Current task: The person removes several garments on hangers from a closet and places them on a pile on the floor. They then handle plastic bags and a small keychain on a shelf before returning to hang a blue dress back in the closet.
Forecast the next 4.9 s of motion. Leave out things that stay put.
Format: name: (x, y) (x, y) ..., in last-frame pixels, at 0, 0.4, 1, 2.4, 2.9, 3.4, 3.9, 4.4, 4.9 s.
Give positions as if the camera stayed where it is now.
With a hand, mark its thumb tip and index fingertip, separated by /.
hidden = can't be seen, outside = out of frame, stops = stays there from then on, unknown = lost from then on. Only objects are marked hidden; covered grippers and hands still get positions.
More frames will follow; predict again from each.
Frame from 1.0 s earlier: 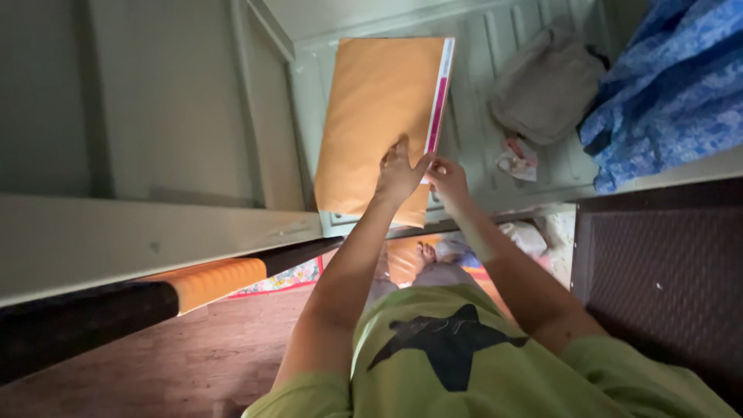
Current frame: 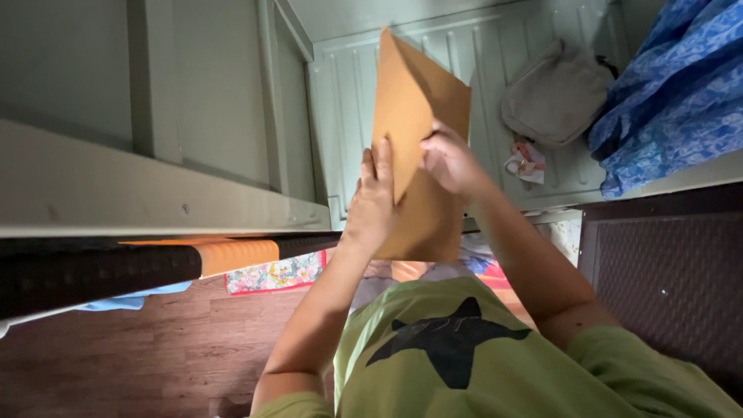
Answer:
large brown envelope with papers: (420, 151) (406, 132) (431, 124) (421, 113) (461, 27) outside outside outside outside
left hand: (403, 193)/(379, 140) (357, 149)/(358, 114) (362, 140)/(366, 119) (369, 153)/(358, 135) (392, 70)/(395, 57) outside outside outside (441, 5)/outside
right hand: (426, 143)/(413, 122) (435, 142)/(407, 127) (462, 177)/(445, 160) (467, 157)/(459, 148) (477, 166)/(469, 155) (523, 155)/(519, 144) (518, 148)/(515, 137) (534, 120)/(542, 98) (512, 34)/outside

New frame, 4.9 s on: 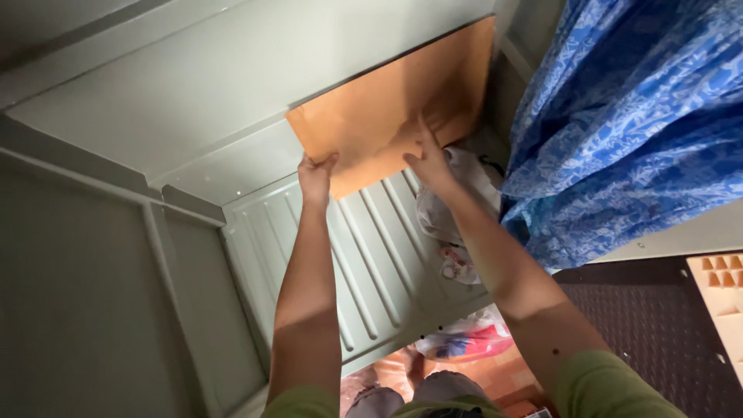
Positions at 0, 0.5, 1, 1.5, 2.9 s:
large brown envelope with papers: (397, 107) (397, 99) (383, 126) stops
light gray zip pouch: (460, 195) (460, 195) (459, 196) (415, 207) (343, 267)
left hand: (333, 151)/(327, 145) (331, 141)/(327, 135) (333, 185)/(310, 176) (404, 235)/(393, 224) (312, 266)/(312, 249)
right hand: (404, 156)/(419, 114) (411, 184)/(419, 150) (480, 222)/(501, 208) (398, 245)/(390, 230) (448, 260)/(460, 260)

